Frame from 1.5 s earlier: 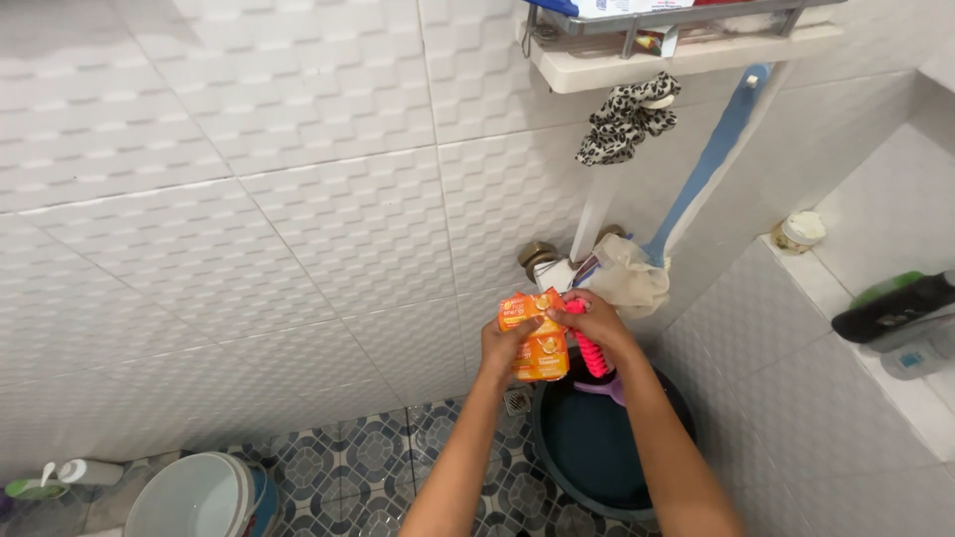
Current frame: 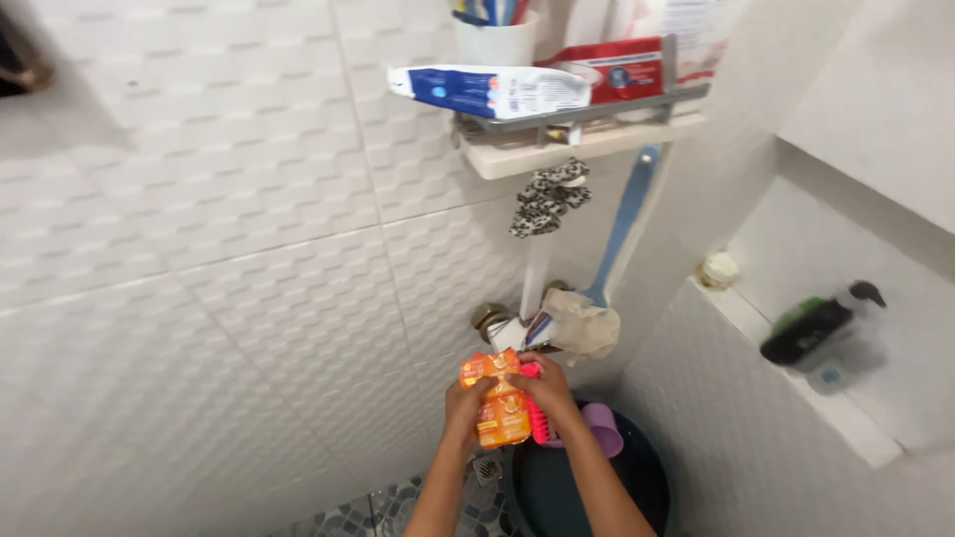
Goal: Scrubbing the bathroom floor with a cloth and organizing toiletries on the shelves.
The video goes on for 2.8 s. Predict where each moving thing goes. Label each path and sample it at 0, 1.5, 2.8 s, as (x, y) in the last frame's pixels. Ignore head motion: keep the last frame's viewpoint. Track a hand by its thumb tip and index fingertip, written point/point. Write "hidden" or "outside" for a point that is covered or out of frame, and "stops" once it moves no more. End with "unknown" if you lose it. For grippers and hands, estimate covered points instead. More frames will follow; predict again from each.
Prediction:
orange sachet packets: (497, 398) outside outside
left hand: (493, 380)/(493, 372) outside outside
right hand: (506, 376)/(511, 364) outside outside

